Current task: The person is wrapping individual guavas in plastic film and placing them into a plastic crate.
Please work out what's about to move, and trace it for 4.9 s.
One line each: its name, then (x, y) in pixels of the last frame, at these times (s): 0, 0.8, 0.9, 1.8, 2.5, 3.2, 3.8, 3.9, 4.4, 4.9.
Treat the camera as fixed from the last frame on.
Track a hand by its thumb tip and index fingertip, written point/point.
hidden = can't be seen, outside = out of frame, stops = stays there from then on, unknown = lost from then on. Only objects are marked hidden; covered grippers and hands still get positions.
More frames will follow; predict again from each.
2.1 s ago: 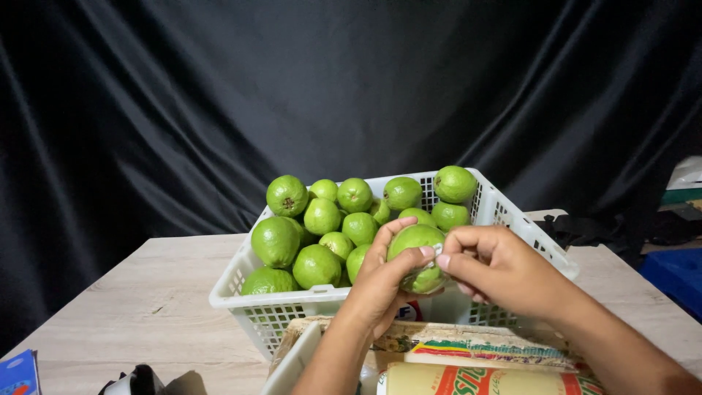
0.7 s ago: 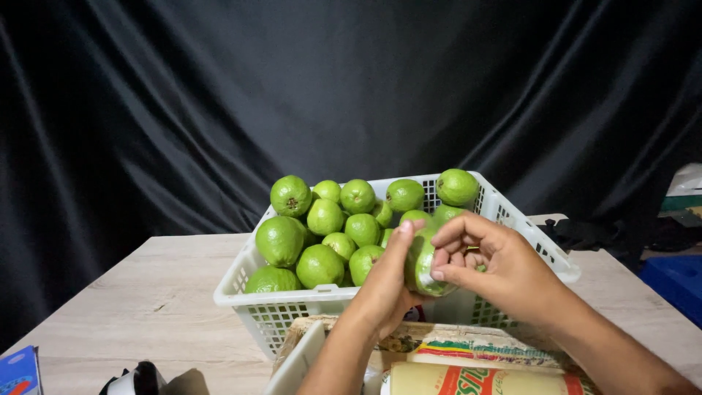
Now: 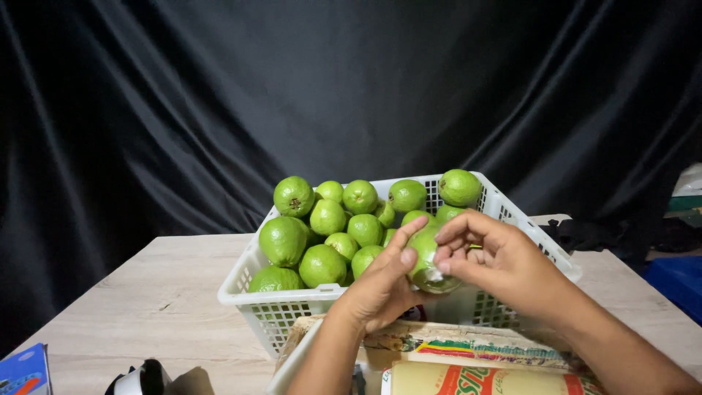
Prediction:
green guava wrapped in plastic film: (432, 261) (434, 257) (432, 245) (421, 234) (424, 239) (420, 237) (425, 240) stops
left hand: (419, 253)/(431, 219) (444, 284)/(433, 220) (440, 270)/(422, 214) (435, 255)/(405, 205) (433, 252)/(410, 210) (434, 254)/(404, 212) (440, 258)/(404, 216) (440, 261)/(405, 216) (439, 253)/(410, 214) (438, 245)/(410, 214)
right hand: (439, 266)/(436, 248) (453, 244)/(447, 232) (464, 228)/(457, 238) (445, 247)/(451, 270) (447, 256)/(440, 244) (469, 239)/(461, 231) (447, 250)/(452, 274) (448, 248)/(453, 272) (447, 247)/(458, 275) (455, 250)/(450, 272)

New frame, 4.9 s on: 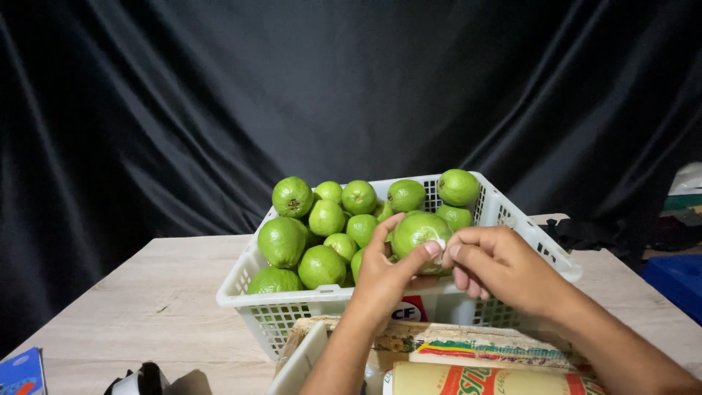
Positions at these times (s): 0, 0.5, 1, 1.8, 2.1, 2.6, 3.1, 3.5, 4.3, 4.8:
green guava wrapped in plastic film: (421, 241) (425, 239) (427, 239) (428, 242) (428, 246) (427, 249) (419, 247) (421, 250) (422, 248) (409, 230)
left hand: (436, 244)/(408, 214) (442, 250)/(412, 211) (434, 242)/(417, 213) (415, 230)/(424, 218) (403, 224)/(427, 221) (402, 222)/(424, 229) (386, 218)/(422, 226) (390, 222)/(420, 219) (380, 219)/(416, 217) (397, 224)/(388, 198)
right hand: (453, 249)/(448, 272) (453, 258)/(461, 282) (441, 252)/(479, 269) (450, 230)/(463, 257) (446, 235)/(452, 262) (442, 239)/(448, 266) (442, 264)/(463, 267) (439, 258)/(467, 269) (442, 245)/(454, 265) (435, 267)/(422, 239)

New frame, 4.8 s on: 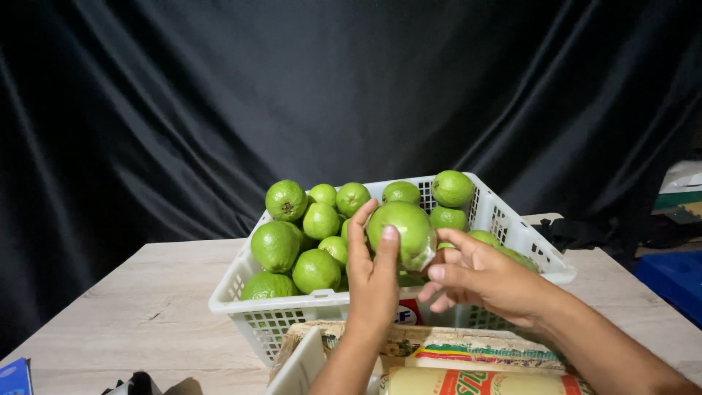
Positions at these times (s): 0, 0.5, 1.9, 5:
green guava wrapped in plastic film: (401, 235) (420, 237) (441, 245) (403, 240)
left hand: (388, 229)/(380, 202) (437, 257)/(394, 201) (458, 280)/(426, 215) (374, 225)/(389, 223)
right hand: (428, 271)/(415, 243) (439, 256)/(429, 216) (460, 261)/(436, 209) outside

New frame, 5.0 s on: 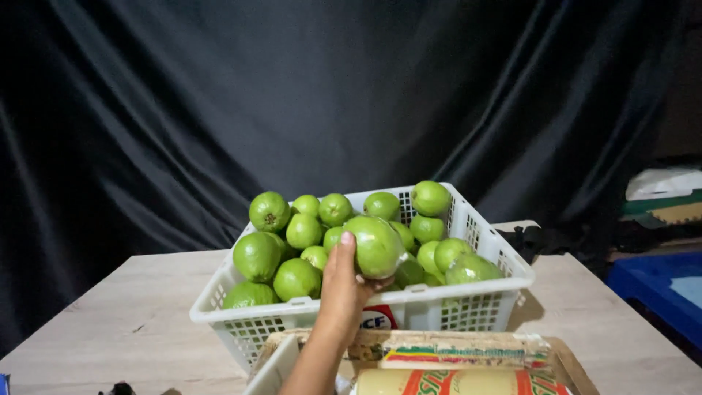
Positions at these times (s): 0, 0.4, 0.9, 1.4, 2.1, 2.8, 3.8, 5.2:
green guava wrapped in plastic film: (373, 247) (377, 251) (370, 246) (386, 235) (420, 200) (411, 260) (414, 272) (417, 278)
large oblong green guava: (407, 273) (407, 273) (407, 273) (407, 273) (406, 276) (355, 199) (362, 200) (396, 214)
left hand: (345, 233)/(362, 231) (352, 238)/(368, 233) (369, 250)/(347, 231) (367, 239)/(361, 232) (427, 296)/(400, 253) (376, 200)/(334, 187) (384, 204)/(342, 185) (383, 225)/(377, 215)
right hand: outside/(686, 389) (679, 344)/(658, 358) (409, 261)/(398, 229) (384, 265)/(369, 218) (402, 223)/(432, 184) (404, 284)/(411, 237) (409, 289)/(416, 256) (391, 233)/(405, 187)

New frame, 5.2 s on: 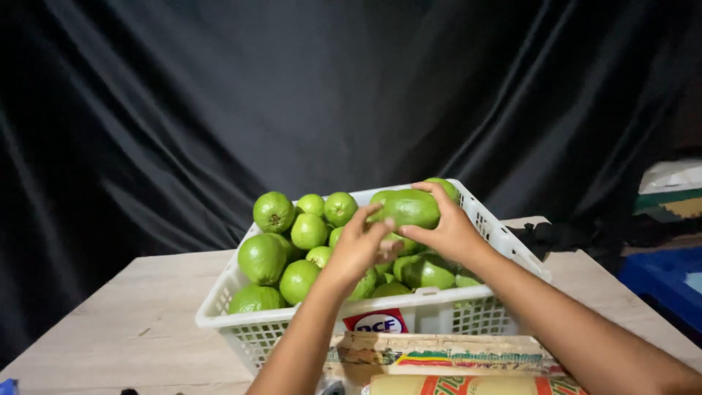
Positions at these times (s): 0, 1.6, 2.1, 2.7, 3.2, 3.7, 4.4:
large oblong green guava: (405, 210) (518, 357) (523, 351) (525, 333) (536, 343) (538, 344) outside
roll of plastic film: (476, 387) hidden hidden outside outside outside outside
right hand: (400, 229)/(413, 182) outside/(495, 302) outside/(503, 304) (524, 379)/(518, 296) (537, 377)/(527, 302) (536, 378)/(526, 300) outside/(572, 344)

